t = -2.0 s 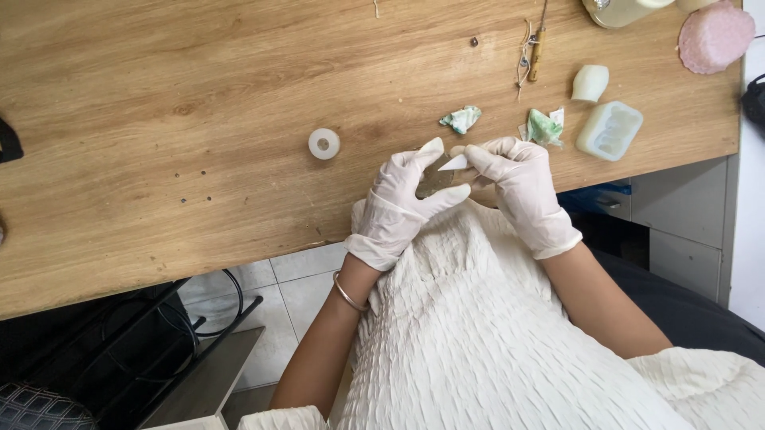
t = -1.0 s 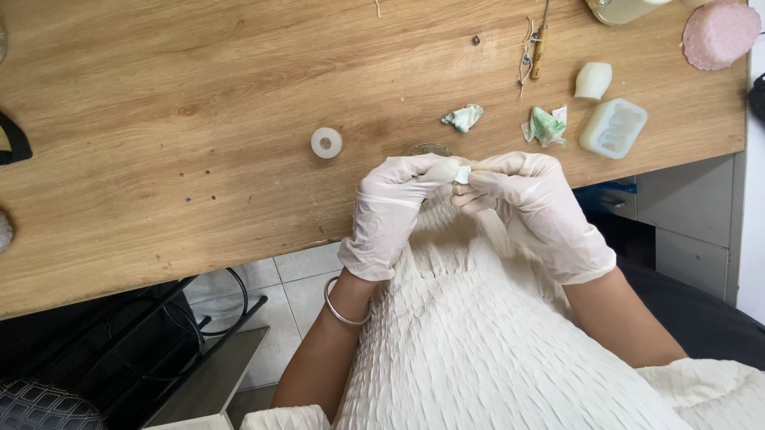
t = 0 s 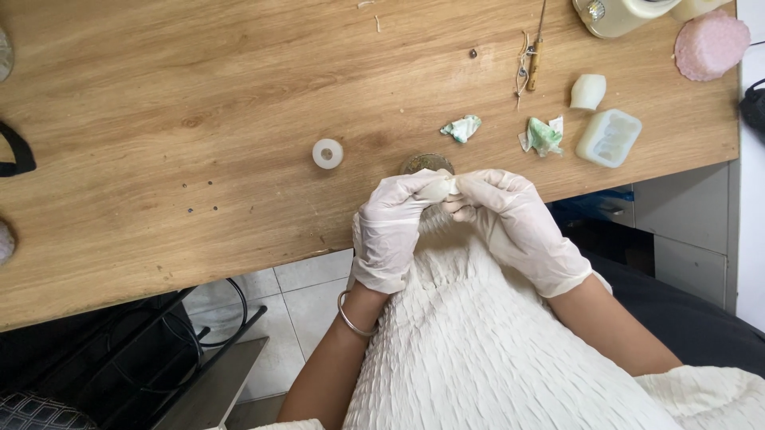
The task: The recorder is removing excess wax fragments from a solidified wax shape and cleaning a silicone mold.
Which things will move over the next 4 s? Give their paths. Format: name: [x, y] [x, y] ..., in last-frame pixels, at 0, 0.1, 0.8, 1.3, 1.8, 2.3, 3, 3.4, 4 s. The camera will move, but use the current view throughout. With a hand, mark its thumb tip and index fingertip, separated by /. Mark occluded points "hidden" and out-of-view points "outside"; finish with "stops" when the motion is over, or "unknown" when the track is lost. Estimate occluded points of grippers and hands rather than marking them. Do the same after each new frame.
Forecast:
small white triangular scraper: [453, 186] [451, 187] [450, 190] [444, 192] [445, 195] [445, 189] [429, 189] stops
left hand: [434, 192]/[439, 178] [430, 190]/[437, 176] [439, 193]/[439, 182] [432, 188]/[434, 182] [434, 185]/[438, 188] [434, 186]/[437, 190] [416, 178]/[408, 178] [420, 178]/[418, 179] [417, 177]/[417, 175]
right hand: [470, 181]/[461, 185] [468, 185]/[458, 187] [461, 188]/[454, 189] [457, 192]/[446, 191] [463, 195]/[452, 190] [457, 195]/[453, 191] [443, 187]/[432, 184] [453, 175]/[437, 186] [446, 184]/[437, 182]

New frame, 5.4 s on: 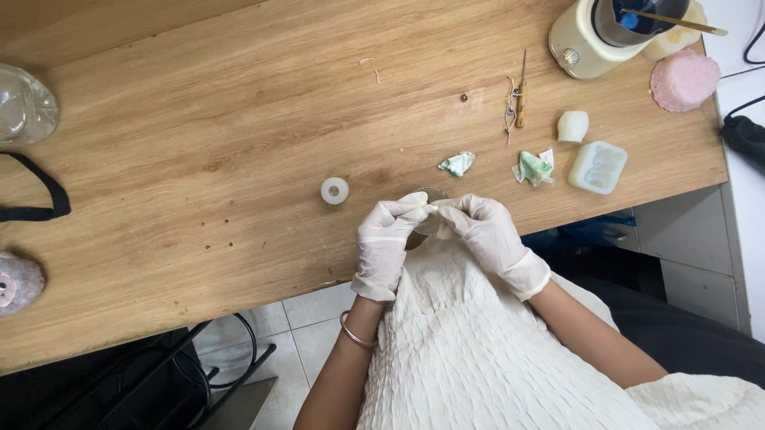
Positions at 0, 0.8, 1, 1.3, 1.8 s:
small white triangular scraper: [430, 209] [451, 211] [447, 214] [444, 214] [432, 221]
left hand: [419, 211]/[417, 207] [448, 212]/[441, 206] [443, 212]/[436, 213] [435, 217]/[411, 226] [358, 229]/[301, 210]
right hand: [445, 211]/[438, 210] [458, 214]/[448, 212] [456, 216]/[447, 215] [454, 216]/[446, 208] [432, 232]/[430, 213]

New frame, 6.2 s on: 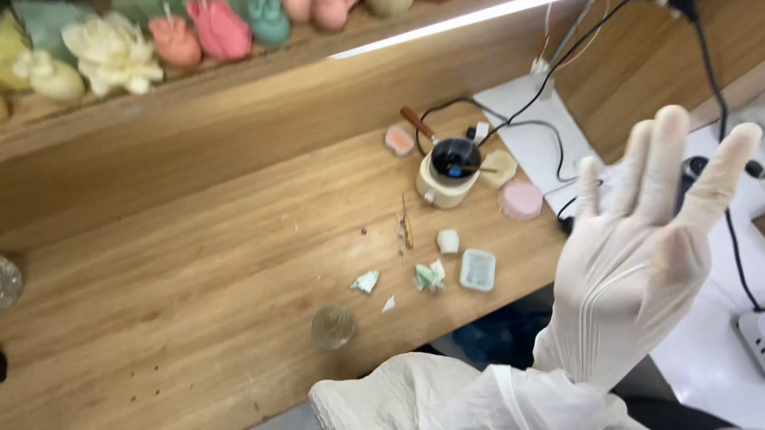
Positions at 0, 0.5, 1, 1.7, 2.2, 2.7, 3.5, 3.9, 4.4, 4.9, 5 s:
small white triangular scraper: [388, 303] [388, 303] [388, 303] [388, 303] [388, 303] [397, 323] [344, 270] [305, 298] [305, 296] [317, 331] [311, 322]
clear glass cup with wax crumbs: [333, 326] [333, 326] [333, 326] [337, 339] [269, 353] [254, 362] stops
crumpled green-stained tissue: [366, 282] [366, 282] [366, 282] [366, 282] [366, 282] [366, 282] outside outside outside outside outside
left hand: outside/[578, 421] outside/[386, 429] [361, 364]/[302, 309] [356, 348]/[314, 313] [301, 347]/[241, 339] [360, 306]/[347, 288] [299, 426]/[289, 419] outside outside outside outside
right hand: [667, 248]/[707, 155] [418, 374]/[417, 324] [387, 384]/[375, 344] [355, 361]/[338, 334] [391, 332]/[381, 312] [400, 327]/[396, 318] [342, 274]/[344, 268] [306, 285]/[305, 283] [308, 298]/[308, 293] [319, 329]/[315, 322] [313, 324]/[311, 317]

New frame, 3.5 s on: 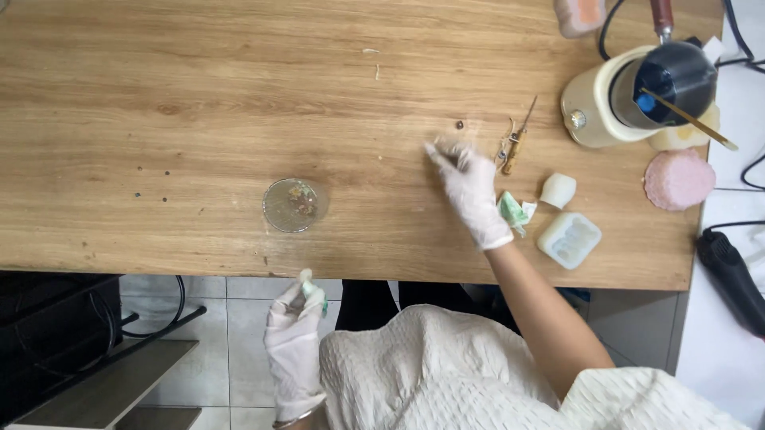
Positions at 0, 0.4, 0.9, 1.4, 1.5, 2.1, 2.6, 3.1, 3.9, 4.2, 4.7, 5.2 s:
small white triangular scraper: [429, 149] [367, 156] [367, 155] [364, 200] [362, 187] [337, 160] [368, 217] [361, 218] [358, 236] [402, 191] [415, 214] [426, 231]
crumpled green-stained tissue: [314, 295] [316, 318] [316, 332] [323, 330] [325, 333] [325, 338] [317, 349] [324, 340] [316, 340] [321, 337] [334, 325] [336, 310]
left hand: [319, 296]/[309, 281] [298, 315]/[307, 301] [292, 323]/[305, 316] [300, 318]/[304, 315] [301, 320]/[305, 317] [302, 329]/[302, 328] [290, 339]/[292, 336] [302, 333]/[299, 330] [292, 335]/[290, 331] [300, 330]/[298, 326] [318, 314]/[315, 312] [325, 301]/[320, 297]
right hand: [425, 153]/[430, 147] [375, 143]/[373, 139] [370, 159]/[373, 153] [369, 199]/[367, 189] [364, 191]/[364, 181] [342, 163]/[344, 156] [372, 217]/[365, 213] [371, 214]/[365, 217] [362, 229]/[353, 230] [417, 192]/[401, 193] [420, 215]/[418, 209] [431, 237]/[439, 237]

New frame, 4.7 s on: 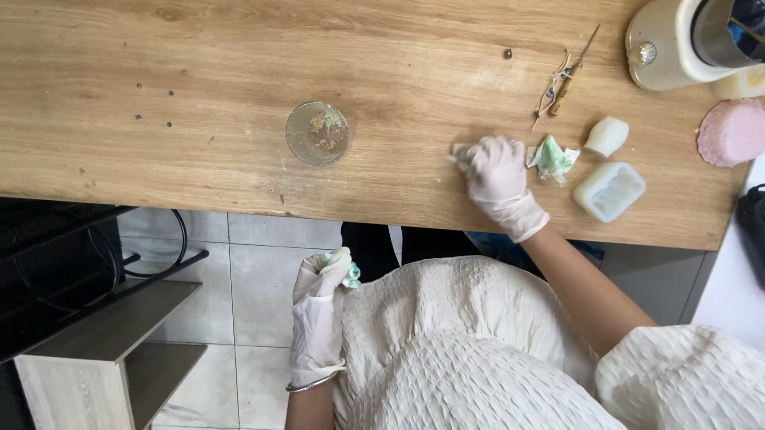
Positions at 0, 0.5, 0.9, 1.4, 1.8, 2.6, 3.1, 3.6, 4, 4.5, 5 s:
small white triangular scraper: [453, 158] [465, 177] [464, 199] [447, 215] [444, 192] [418, 198] [460, 171] [430, 181] [412, 182] [336, 107] [393, 150]
crumpled green-stained tissue: [350, 274] [353, 258] [348, 251] [337, 251] [332, 254] [342, 242] [386, 144] stops
left hand: [342, 258]/[337, 256] [351, 245]/[344, 240] [348, 237]/[340, 235] [339, 235]/[333, 233] [331, 239]/[326, 238] [345, 224]/[338, 233] [426, 185]/[423, 152] [429, 179]/[433, 173] [401, 173]/[412, 167] [324, 125]/[304, 97] [320, 174]/[316, 143]
right hand: [458, 160]/[457, 152] [470, 185]/[479, 185] [462, 202]/[470, 199] [454, 219]/[462, 206] [456, 210]/[450, 183] [431, 208]/[427, 186] [460, 177]/[466, 177] [436, 185]/[440, 187] [425, 190]/[424, 185] [350, 126]/[338, 110] [402, 170]/[400, 151]

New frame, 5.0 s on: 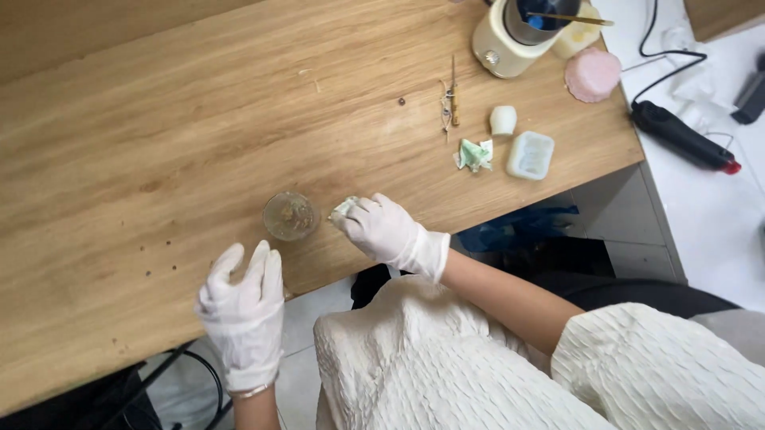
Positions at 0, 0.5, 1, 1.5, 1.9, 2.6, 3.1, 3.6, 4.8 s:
small white triangular scraper: [333, 219] [448, 180] hidden hidden hidden [431, 189] [431, 189] hidden hidden
bunch of wicks with metal tabs: [445, 110] [445, 110] [434, 114] [450, 129] [464, 143] [461, 198] [453, 200] [452, 163] [466, 188]
left hand: [282, 266]/[267, 245] [451, 159]/[417, 139] [452, 97]/[439, 92] [438, 102]/[439, 98] [488, 132]/[478, 134] [303, 83]/[291, 74] [314, 86]/[305, 92] [456, 149]/[446, 156] [502, 184]/[493, 178]
right hand: [348, 230]/[338, 218] [457, 181]/[459, 166] [541, 128]/[535, 126] [538, 128]/[532, 127] [497, 106]/[463, 124] [472, 151]/[454, 153] [464, 157]/[441, 161] [464, 136]/[455, 134] [482, 160]/[460, 163]

